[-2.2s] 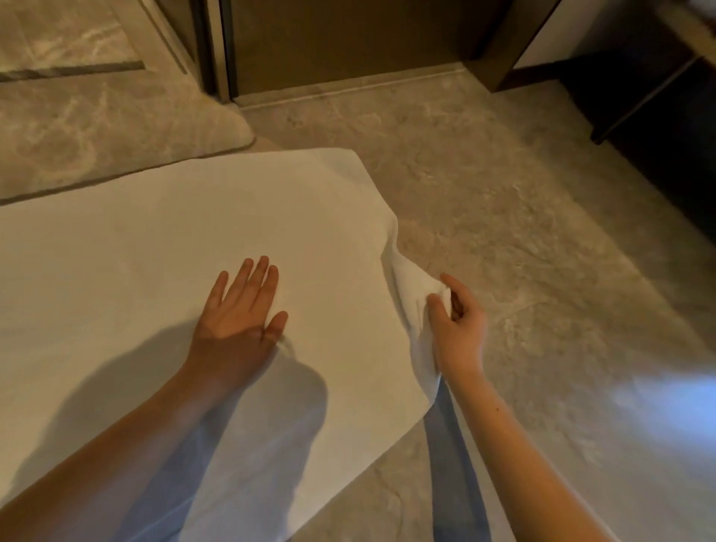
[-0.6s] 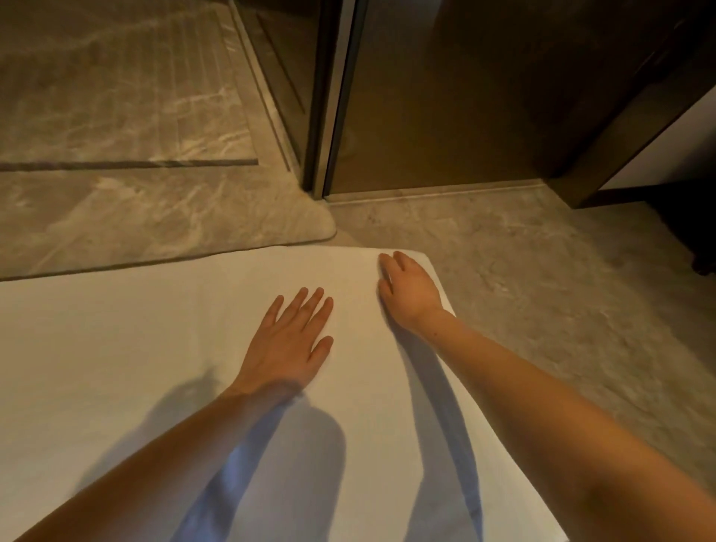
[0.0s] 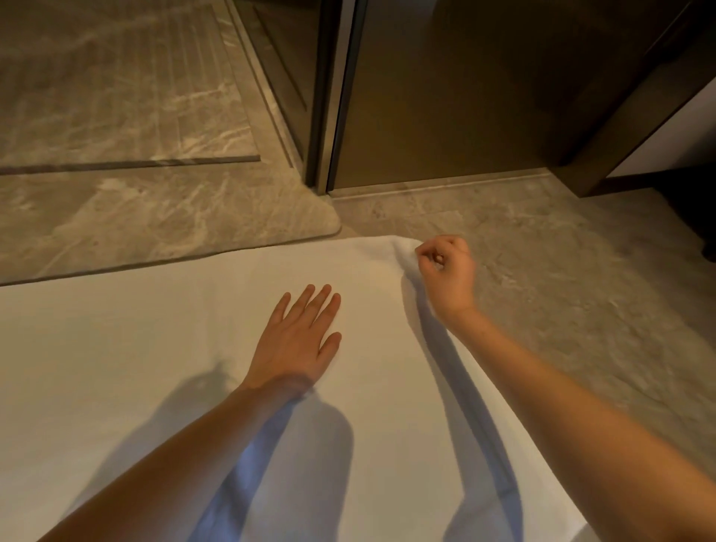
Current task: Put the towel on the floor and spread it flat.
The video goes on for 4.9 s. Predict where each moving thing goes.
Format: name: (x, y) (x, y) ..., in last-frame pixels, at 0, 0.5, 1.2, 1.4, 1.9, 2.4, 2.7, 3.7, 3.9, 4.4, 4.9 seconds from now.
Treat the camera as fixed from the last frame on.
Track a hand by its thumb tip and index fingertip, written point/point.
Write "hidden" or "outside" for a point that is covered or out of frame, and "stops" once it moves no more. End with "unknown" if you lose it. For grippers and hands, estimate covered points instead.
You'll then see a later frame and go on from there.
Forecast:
white towel: (229, 397) (209, 418) (203, 417) (199, 418) (202, 416) (205, 413) (210, 407) (257, 410) (257, 407) (258, 415) (234, 431)
left hand: (336, 332)/(336, 294) (334, 331)/(334, 293) (335, 330)/(333, 297) (335, 330)/(333, 296) (334, 331)/(333, 293) (334, 329)/(334, 291) (335, 329)/(332, 289) (389, 420)/(388, 375) (388, 435)/(391, 382) outside/(418, 474) (384, 461)/(382, 401)
right hand: (427, 258)/(419, 257) (408, 302)/(405, 298) (358, 353)/(372, 334) (357, 355)/(372, 340) (395, 310)/(403, 313) (360, 272)/(362, 245) (353, 285)/(350, 258) (408, 383)/(412, 345) (460, 402)/(466, 364) (432, 478)/(437, 426) (432, 429)/(444, 382)

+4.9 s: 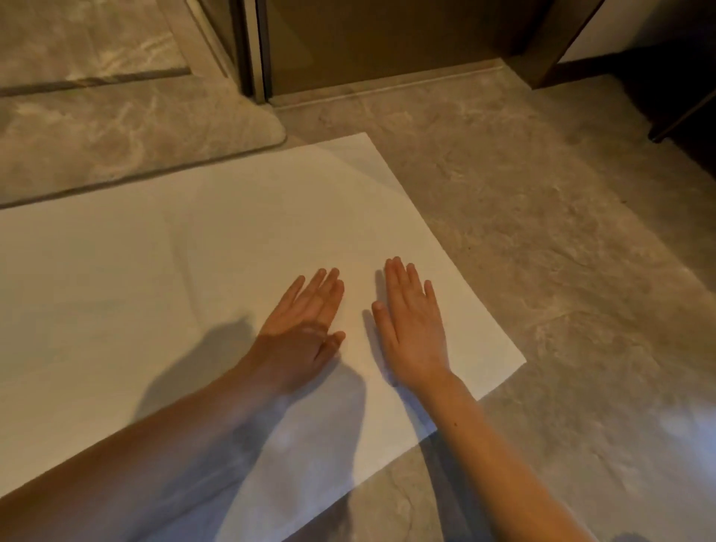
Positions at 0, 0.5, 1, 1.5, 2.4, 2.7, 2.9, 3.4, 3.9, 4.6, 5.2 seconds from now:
white towel: (201, 318) (189, 318) (193, 304) (171, 303) (173, 321) (174, 323) (167, 322) (151, 347) (162, 354) (173, 350) (186, 344)
left hand: (340, 330)/(336, 287) (309, 292)/(299, 252) (280, 235)/(265, 200) (282, 237)/(268, 201) (47, 282)/(4, 261) (245, 198)/(238, 165) (149, 210)/(143, 178) (281, 279)/(260, 235) (139, 354)/(113, 318) (182, 465)/(160, 414) (148, 515)/(117, 461)
right hand: (378, 299)/(389, 263) (417, 243)/(429, 219) (356, 204)/(360, 174) (346, 164)/(354, 141) (253, 209)/(254, 178) (254, 210)/(252, 177) (253, 210)/(252, 178) (281, 224)/(279, 193) (308, 277)/(307, 242) (307, 361)/(307, 318) (256, 415)/(257, 364)

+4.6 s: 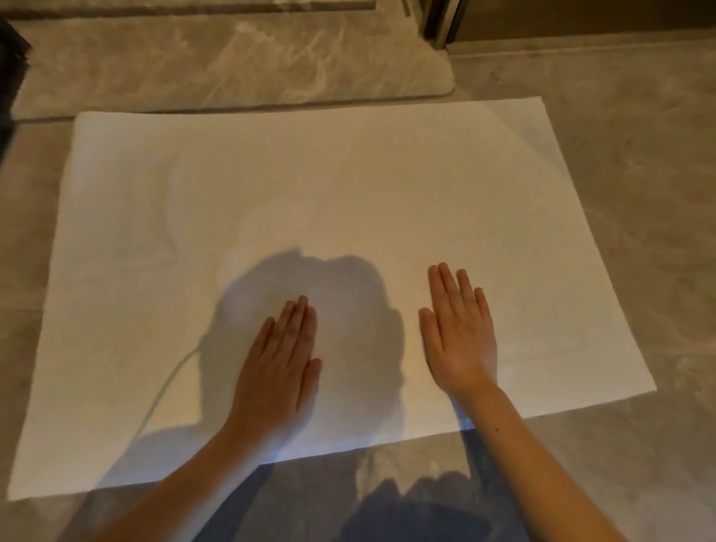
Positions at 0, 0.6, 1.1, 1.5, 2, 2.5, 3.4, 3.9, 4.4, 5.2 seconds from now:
white towel: (324, 263) (336, 261) (331, 277) (323, 280) (329, 284) (318, 284) (290, 242) (305, 258) (331, 283) (328, 274)
left hand: (315, 355)/(304, 310) (285, 381)/(269, 334) (260, 324)/(247, 284) (124, 358)/(90, 325) (115, 299)/(94, 261) (186, 231)/(174, 195) (105, 146)/(71, 118) (88, 256)/(62, 223) (210, 355)/(195, 311) (261, 294)/(257, 256)
right hand: (430, 309)/(438, 271) (378, 338)/(386, 297) (271, 297)/(281, 258) (271, 303)/(283, 262) (269, 300)/(277, 257) (281, 208)/(294, 171) (278, 213)/(293, 176) (279, 215)/(296, 177) (265, 356)/(272, 312) (337, 283)/(346, 244)

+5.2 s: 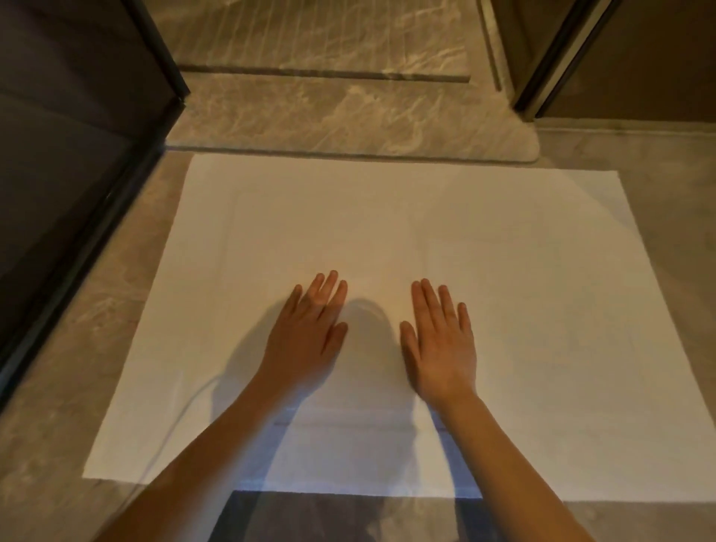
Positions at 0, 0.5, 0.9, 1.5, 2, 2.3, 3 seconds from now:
white towel: (403, 313) (384, 310) (386, 310) (378, 315) (377, 312) (379, 312) (382, 306)
left hand: (339, 322)/(339, 286) (399, 283)/(405, 250) (396, 285)/(398, 253) (371, 286)/(375, 252) (365, 344)/(364, 305) (308, 350)/(301, 308) (335, 398)/(341, 355)
right hand: (410, 323)/(422, 287) (421, 280)/(427, 246) (524, 297)/(538, 267) (499, 299)/(515, 267) (438, 340)/(447, 305) (508, 354)/(524, 319) (452, 393)/(452, 349)

